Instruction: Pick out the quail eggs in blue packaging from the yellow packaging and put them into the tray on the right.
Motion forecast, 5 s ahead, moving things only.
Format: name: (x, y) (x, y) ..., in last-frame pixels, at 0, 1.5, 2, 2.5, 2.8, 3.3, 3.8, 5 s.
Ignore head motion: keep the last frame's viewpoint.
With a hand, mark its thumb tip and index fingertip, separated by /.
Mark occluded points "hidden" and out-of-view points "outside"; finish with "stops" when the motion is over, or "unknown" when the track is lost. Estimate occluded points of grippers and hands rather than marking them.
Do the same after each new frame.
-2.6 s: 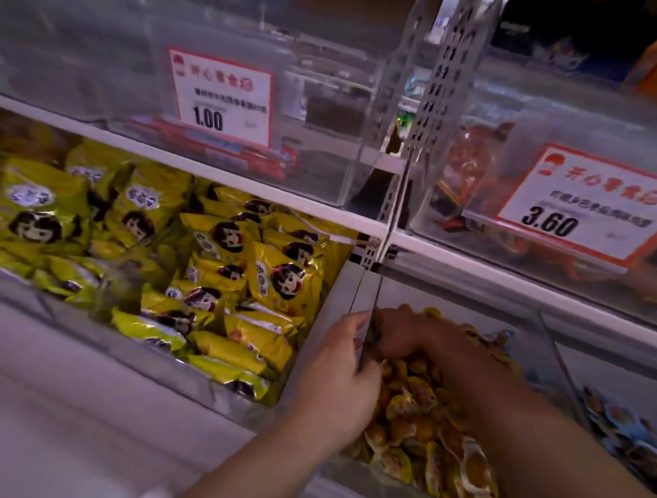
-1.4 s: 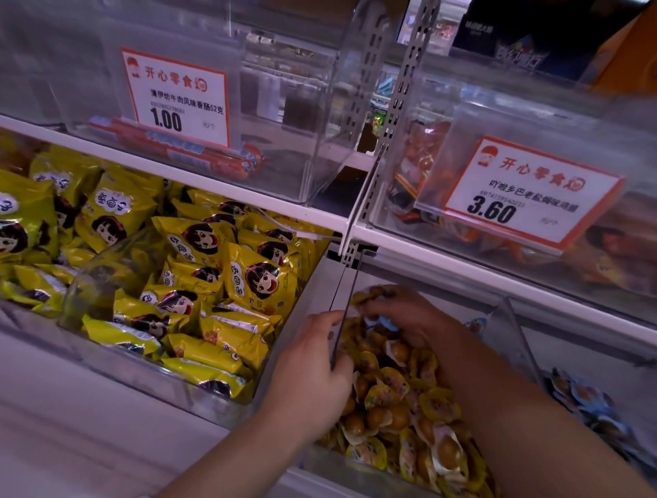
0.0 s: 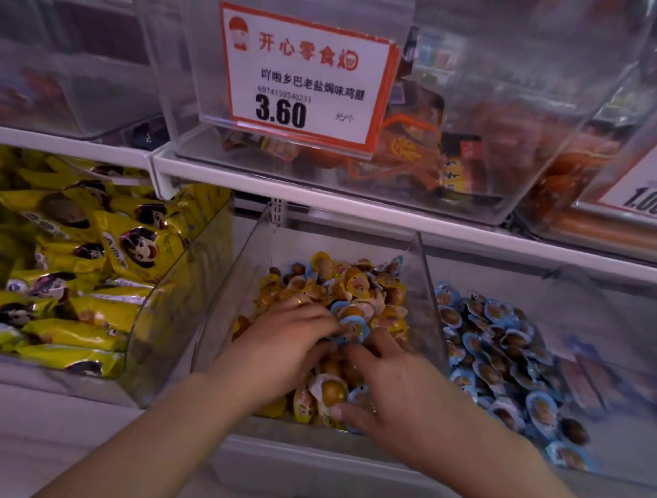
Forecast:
bunch of blue-wrapped quail eggs: (351, 329) (489, 296) (461, 304) hidden hidden hidden hidden hidden
blue-wrapped quail egg: (359, 396) (371, 412) (354, 405) hidden hidden hidden hidden hidden
bunch of blue-wrapped quail eggs: hidden hidden hidden hidden hidden (302, 299) (325, 283) (466, 303)
left hand: (337, 342)/(347, 327) (404, 385)/(402, 343) (390, 415)/(372, 394) (308, 304)/(312, 281) (320, 323)/(317, 299) (309, 308)/(316, 282) (299, 269)/(317, 262) (358, 310)/(380, 308)
right hand: (328, 406)/(332, 346) (478, 290)/(485, 273) (499, 290)/(483, 285) (316, 318)/(312, 291) (341, 311)/(336, 300) (349, 318)/(336, 308) (346, 282)/(338, 270) (494, 290)/(474, 303)

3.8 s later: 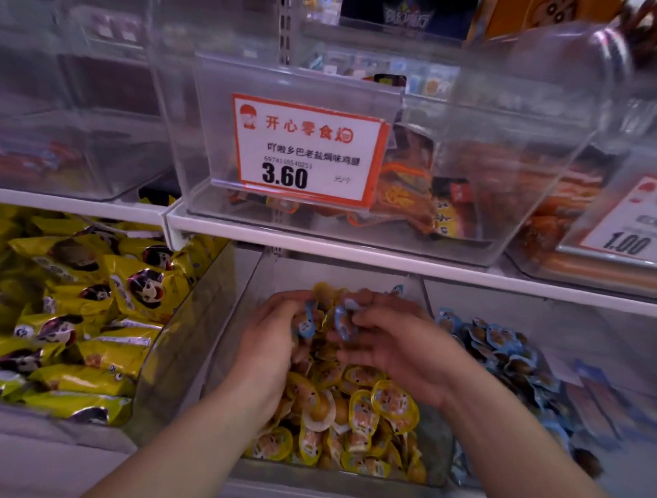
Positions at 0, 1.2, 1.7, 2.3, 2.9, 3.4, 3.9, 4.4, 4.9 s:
bunch of blue-wrapped quail eggs: (326, 319) (466, 332) hidden hidden hidden hidden hidden hidden hidden
bunch of blue-wrapped quail eggs: hidden hidden hidden hidden hidden hidden (330, 341) (322, 335) (301, 337)
left hand: (301, 305)/(318, 298) (360, 346)/(382, 343) (188, 314)/(209, 296) (203, 317)/(224, 312) (213, 316)/(235, 313) (215, 319)/(233, 310) (312, 389)/(324, 351) (313, 348)/(315, 328) (296, 329)/(304, 320)
right hand: (347, 318)/(338, 306) (492, 320)/(473, 332) (387, 341)/(365, 334) (292, 299)/(303, 303) (268, 303)/(268, 312) (273, 319)/(267, 313) (326, 361)/(309, 333) (330, 340)/(318, 315) (313, 332)/(303, 303)

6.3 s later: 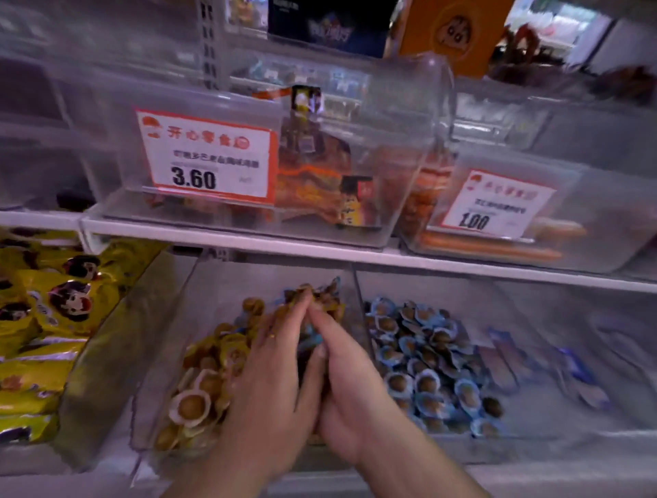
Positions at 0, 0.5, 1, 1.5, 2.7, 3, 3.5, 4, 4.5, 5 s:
bunch of blue-wrapped quail eggs: (310, 341) (384, 314) hidden hidden hidden hidden hidden hidden hidden hidden
bunch of blue-wrapped quail eggs: hidden hidden hidden hidden (221, 380) (222, 380) (223, 381) (222, 380) (226, 371) (336, 338)
left hand: (320, 344)/(316, 288) (321, 348)/(324, 335) (161, 341)/(180, 315) (156, 336)/(187, 306) (209, 349)/(223, 335) (211, 346)/(227, 335) (217, 349)/(230, 334) (218, 349)/(230, 332) (219, 343)/(226, 321) (346, 370)/(335, 283)
right hand: (306, 306)/(280, 310) (406, 288)/(390, 302) (291, 300)/(268, 299) (223, 338)/(239, 325) (229, 311)/(216, 312) (215, 335)/(222, 321) (252, 284)/(249, 281) (249, 312)/(260, 308) (261, 276)/(244, 272) (317, 345)/(301, 329)

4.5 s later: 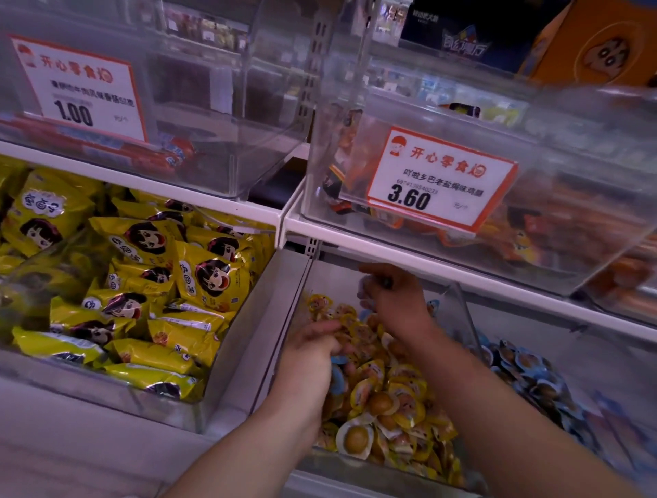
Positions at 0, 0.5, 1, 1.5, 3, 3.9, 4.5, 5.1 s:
bunch of blue-wrapped quail eggs: (338, 374) (479, 375) (515, 369) (492, 354) hidden hidden hidden hidden
bunch of blue-wrapped quail eggs: hidden hidden hidden hidden (352, 302) (391, 378) (394, 374) (414, 362)
left hand: (334, 345)/(343, 325) (496, 414)/(484, 317) (443, 396)/(432, 360) (431, 392)/(431, 356) (367, 378)/(343, 313) (366, 367)/(355, 309) (362, 383)/(372, 327) (332, 350)/(360, 323)
right hand: (372, 286)/(356, 278) (457, 377)/(440, 356) (525, 388)/(526, 356) (498, 394)/(483, 369) (350, 280)/(355, 309) (371, 326)/(349, 332) (428, 370)/(403, 339) (409, 358)/(399, 342)

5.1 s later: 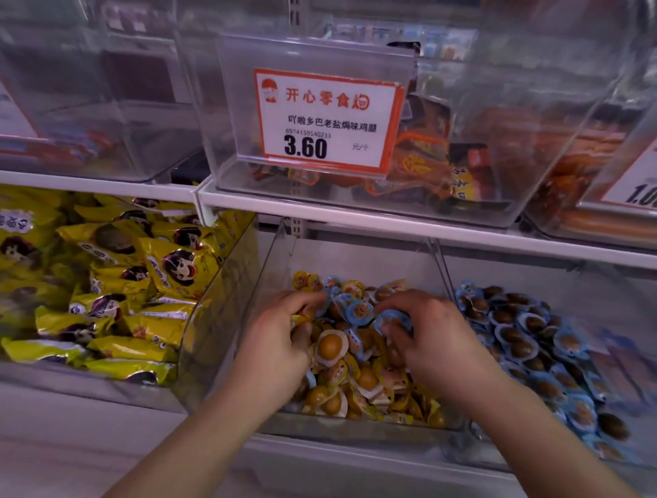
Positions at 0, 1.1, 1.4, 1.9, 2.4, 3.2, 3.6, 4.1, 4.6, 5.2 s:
bunch of blue-wrapped quail eggs: (390, 323) (395, 331) (359, 330) (390, 326) (503, 309) hidden hidden hidden hidden hidden
bunch of blue-wrapped quail eggs: hidden hidden hidden hidden hidden (330, 312) (319, 313) (339, 304) (300, 281) (299, 275)
left hand: (306, 322)/(329, 292) (297, 401)/(292, 369) (306, 373)/(305, 351) (385, 312)/(384, 285) (400, 336)/(399, 312) (328, 315)/(338, 302) (301, 303)/(321, 302) (348, 314)/(332, 291) (302, 272)/(308, 280) (301, 270)/(303, 272)
right hand: (384, 320)/(373, 305) (384, 333)/(392, 319) (330, 336)/(348, 330) (398, 286)/(366, 296) (527, 286)/(502, 286) (358, 368)/(364, 337) (364, 338)/(376, 329) (384, 319)/(380, 306) (359, 286)/(357, 277) (338, 317)/(320, 299)

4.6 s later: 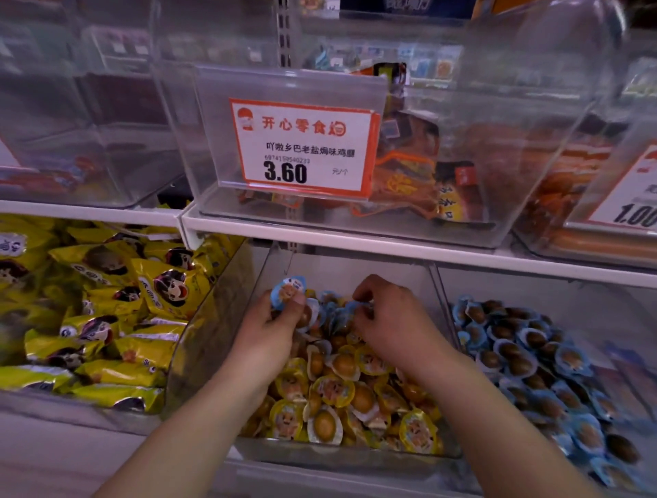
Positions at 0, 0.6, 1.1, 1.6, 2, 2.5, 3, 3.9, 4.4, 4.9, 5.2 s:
bunch of blue-wrapped quail eggs: (294, 300) (293, 293) (391, 319) (492, 313) hidden hidden hidden hidden hidden hidden hidden
bunch of blue-wrapped quail eggs: hidden hidden hidden hidden (325, 315) (320, 315) (319, 306) (346, 347) (323, 320) (389, 325) (419, 323)
left hand: (296, 290)/(302, 298) (294, 288)/(296, 291) (392, 327)/(395, 297) (379, 324)/(385, 307) (329, 349)/(326, 332) (329, 345)/(321, 323) (305, 290)/(309, 285) (358, 358)/(355, 340) (335, 324)/(328, 317) (394, 333)/(403, 303) (406, 337)/(383, 275)
right hand: (354, 303)/(352, 294) (334, 335)/(315, 317) (401, 292)/(348, 301) (494, 281)/(477, 287) (491, 287)/(472, 283) (318, 339)/(307, 320) (337, 315)/(331, 302) (366, 360)/(352, 300) (329, 451)/(332, 422) (403, 302)/(359, 305) (406, 314)/(394, 303)

